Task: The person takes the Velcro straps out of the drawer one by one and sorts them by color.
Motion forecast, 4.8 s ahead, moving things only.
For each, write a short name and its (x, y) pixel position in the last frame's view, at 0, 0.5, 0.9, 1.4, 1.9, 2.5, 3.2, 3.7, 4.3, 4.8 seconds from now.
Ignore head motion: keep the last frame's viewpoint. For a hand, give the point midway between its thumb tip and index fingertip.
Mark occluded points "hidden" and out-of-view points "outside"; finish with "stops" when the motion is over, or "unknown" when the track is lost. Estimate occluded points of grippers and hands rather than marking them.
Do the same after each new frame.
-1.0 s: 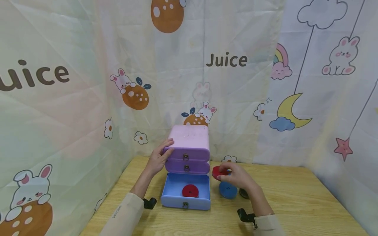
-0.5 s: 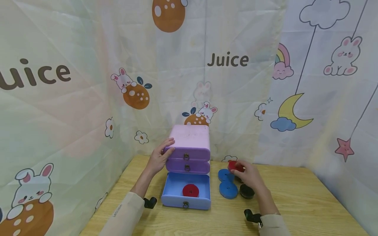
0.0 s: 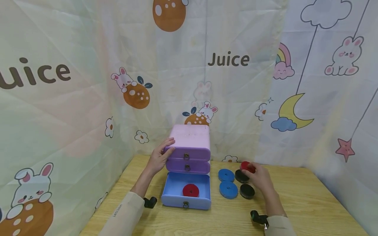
red Velcro strap roll: (247, 168) (254, 171) (257, 173) (257, 175) stops
right hand: (247, 170) (254, 173) (258, 175) (258, 178) (258, 179) (257, 178) (243, 163) (234, 159) (227, 158) (221, 157)

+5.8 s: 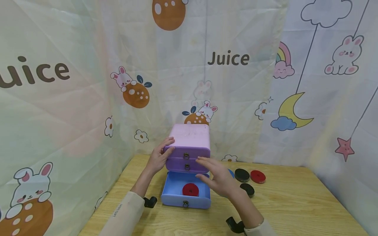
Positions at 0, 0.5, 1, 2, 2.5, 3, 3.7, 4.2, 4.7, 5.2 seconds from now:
right hand: (197, 170) (191, 176) (189, 180) (189, 188) (190, 191) (191, 194) (194, 196) (194, 196) (195, 196) (192, 192)

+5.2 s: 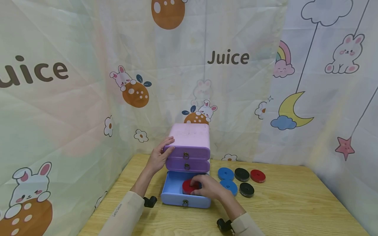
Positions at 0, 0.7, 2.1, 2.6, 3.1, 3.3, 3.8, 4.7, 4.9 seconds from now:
red Velcro strap roll: (190, 187) (194, 181) (218, 174) (228, 172) (239, 174) (241, 174) (250, 177) (261, 185) (262, 187)
right hand: (192, 192) (196, 187) (219, 179) (230, 177) (240, 178) (242, 179) (252, 181) (264, 188) (266, 190)

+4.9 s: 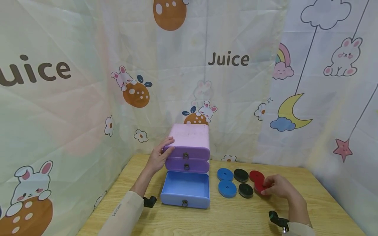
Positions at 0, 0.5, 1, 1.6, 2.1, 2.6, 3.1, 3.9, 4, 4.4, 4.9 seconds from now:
right hand: (265, 191) (266, 193) (254, 176) (234, 168) (221, 172) (201, 181) (192, 190) (186, 213) (185, 217) (185, 223) (185, 224)

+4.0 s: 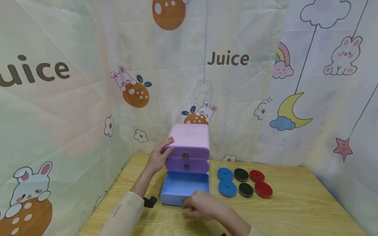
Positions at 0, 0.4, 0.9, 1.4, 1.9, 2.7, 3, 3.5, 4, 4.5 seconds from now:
blue plastic drawer: (185, 192) (185, 192) (185, 192) (185, 192) (185, 192) (186, 191) (186, 190) (186, 187) (187, 182) (187, 177)
right hand: (185, 217) (185, 223) (185, 224) (185, 222) (189, 222) (186, 207) (184, 205) (185, 198) (186, 191) (188, 186)

